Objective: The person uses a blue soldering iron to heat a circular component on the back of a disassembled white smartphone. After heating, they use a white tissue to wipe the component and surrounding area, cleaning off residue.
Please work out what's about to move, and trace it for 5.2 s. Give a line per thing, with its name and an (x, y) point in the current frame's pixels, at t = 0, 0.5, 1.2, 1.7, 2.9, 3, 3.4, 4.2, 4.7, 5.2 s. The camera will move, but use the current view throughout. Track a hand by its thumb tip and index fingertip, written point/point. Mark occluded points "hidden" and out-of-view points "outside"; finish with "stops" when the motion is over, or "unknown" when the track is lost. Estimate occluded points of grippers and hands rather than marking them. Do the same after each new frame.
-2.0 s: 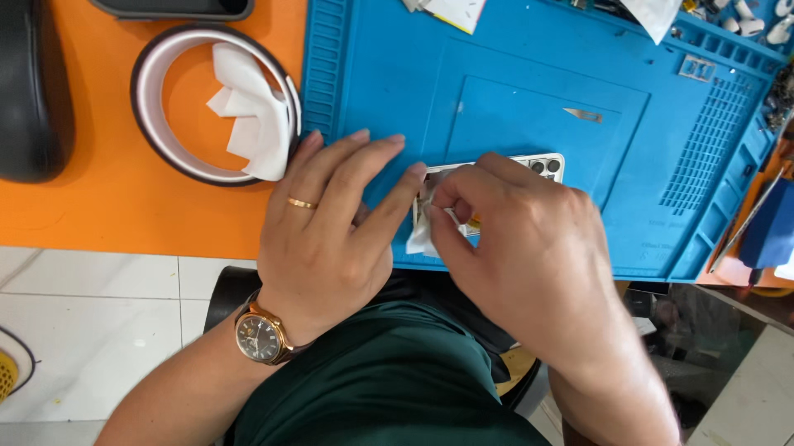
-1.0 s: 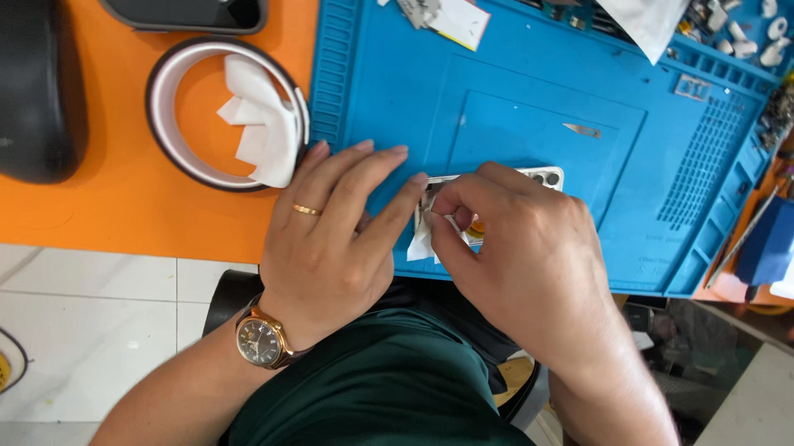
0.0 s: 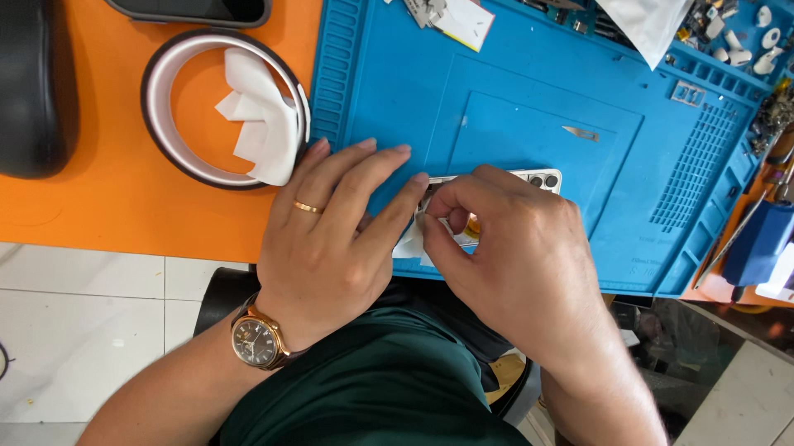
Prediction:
small crumpled white tissue: (413, 239) (412, 238) (413, 239) (417, 238) (422, 242) (415, 239) (415, 239) (528, 266) (484, 189) (460, 205)
right hand: (436, 224)/(437, 229) (436, 224)/(441, 233) (438, 224)/(441, 233) (437, 223)/(445, 233) (445, 226)/(458, 242) (440, 227)/(444, 238) (442, 225)/(451, 241) (543, 268)/(540, 271) (461, 176)/(479, 190) (446, 194)/(454, 207)

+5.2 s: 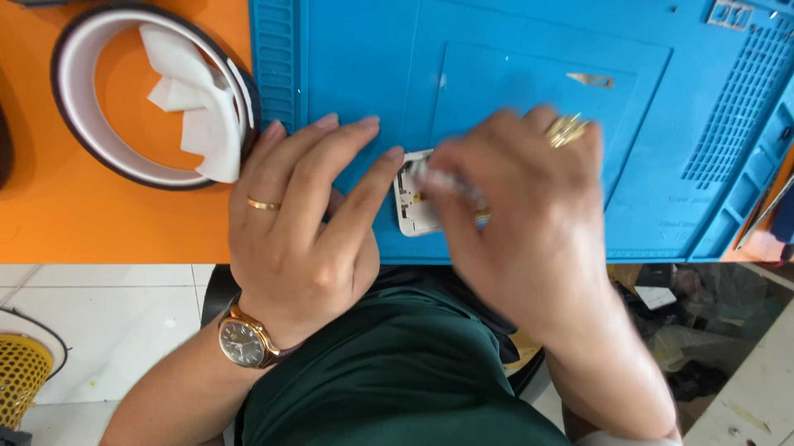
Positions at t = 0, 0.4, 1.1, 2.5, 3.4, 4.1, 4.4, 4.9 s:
small crumpled white tissue: (442, 182) (437, 187) (434, 197) (423, 214) (625, 81) (618, 243) (475, 194) (452, 173)
left hand: (341, 188)/(401, 158) (339, 190)/(399, 156) (349, 192)/(398, 153) (342, 194)/(391, 152) (333, 205)/(401, 154) (449, 266)/(452, 164) (445, 255)/(451, 165) (402, 264)/(398, 216)
right hand: (425, 170)/(435, 186) (417, 177)/(434, 190) (423, 184)/(428, 191) (411, 201)/(416, 214) (604, 69)/(621, 75) (621, 239)/(630, 236) (516, 177)/(504, 165) (457, 162)/(462, 167)

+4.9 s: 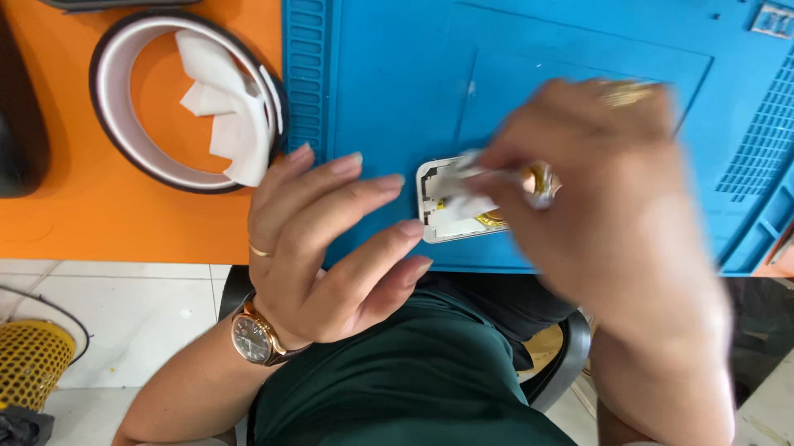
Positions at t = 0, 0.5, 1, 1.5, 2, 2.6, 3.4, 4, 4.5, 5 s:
small crumpled white tissue: (469, 186) (548, 372) outside outside outside (467, 212) (438, 237) (486, 226) (476, 206) (472, 207)
left hand: (419, 279)/(415, 230) (433, 374)/(430, 353) outside outside (465, 430)/(460, 420) (453, 275)/(460, 193) (422, 238)/(424, 201) (452, 252)/(447, 202) (465, 260)/(468, 194) (458, 253)/(456, 188)
right hand: (475, 174)/(480, 180) (523, 403)/(534, 376) outside/(505, 432) outside outside (474, 252)/(457, 225) (443, 271)/(440, 255) (488, 256)/(487, 241) (482, 246)/(467, 216) (474, 246)/(466, 223)

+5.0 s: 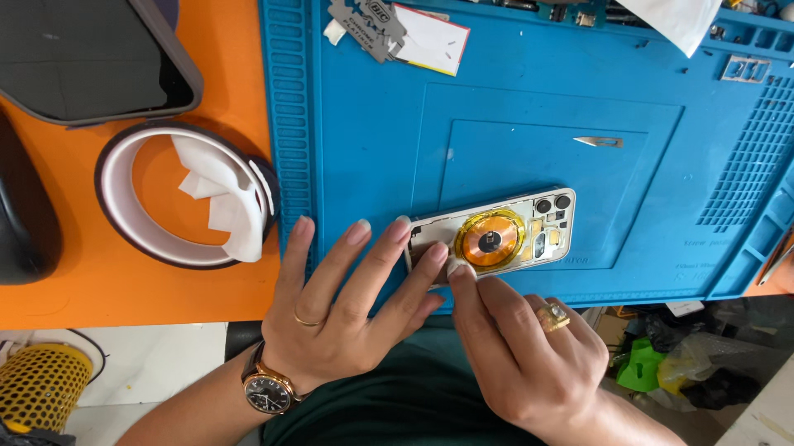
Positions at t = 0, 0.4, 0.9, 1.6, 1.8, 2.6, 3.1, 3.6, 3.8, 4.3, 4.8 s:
right hand: (464, 305)/(456, 281) (462, 312)/(460, 282) (464, 313)/(459, 275) (462, 301)/(453, 272) (458, 295)/(452, 271) (460, 300)/(457, 264) (464, 300)/(456, 267) (470, 304)/(456, 268) (475, 320)/(457, 284) (483, 316)/(459, 285) (486, 321)/(463, 283)

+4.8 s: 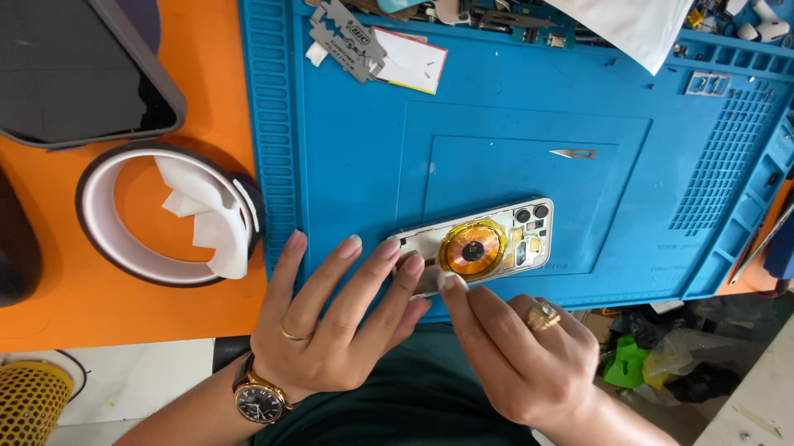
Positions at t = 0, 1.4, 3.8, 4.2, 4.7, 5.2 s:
left hand: (432, 319)/(420, 267) (434, 321)/(423, 269) (452, 327)/(455, 281) (435, 318)/(430, 269) (447, 322)/(448, 275) (445, 336)/(443, 278)
right hand: (471, 330)/(448, 293) (468, 334)/(455, 298) outside outside outside outside

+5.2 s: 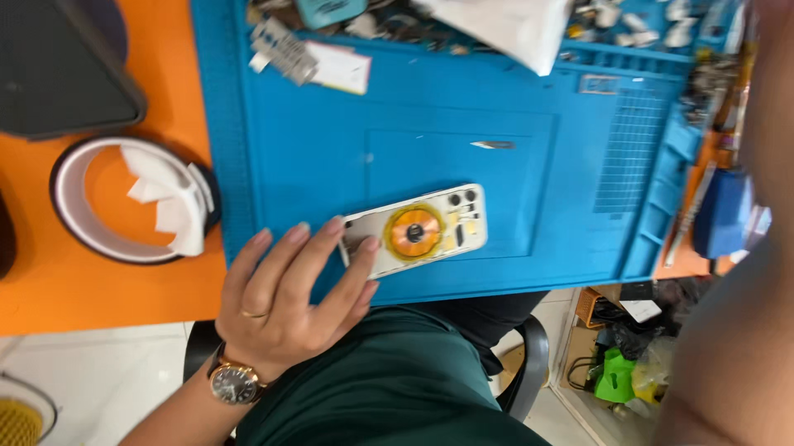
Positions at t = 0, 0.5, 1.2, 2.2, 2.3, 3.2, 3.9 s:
left hand: (379, 299)/(376, 247) (380, 272)/(370, 239) (378, 279)/(368, 243) (374, 282)/(367, 243) (372, 287)/(365, 245) stops
right hand: (738, 120)/(741, 175) (404, 285)/(389, 265) (405, 293)/(390, 268) (396, 294)/(385, 264) (401, 301)/(394, 272) (396, 302)/(389, 274) (406, 296)/(394, 272)

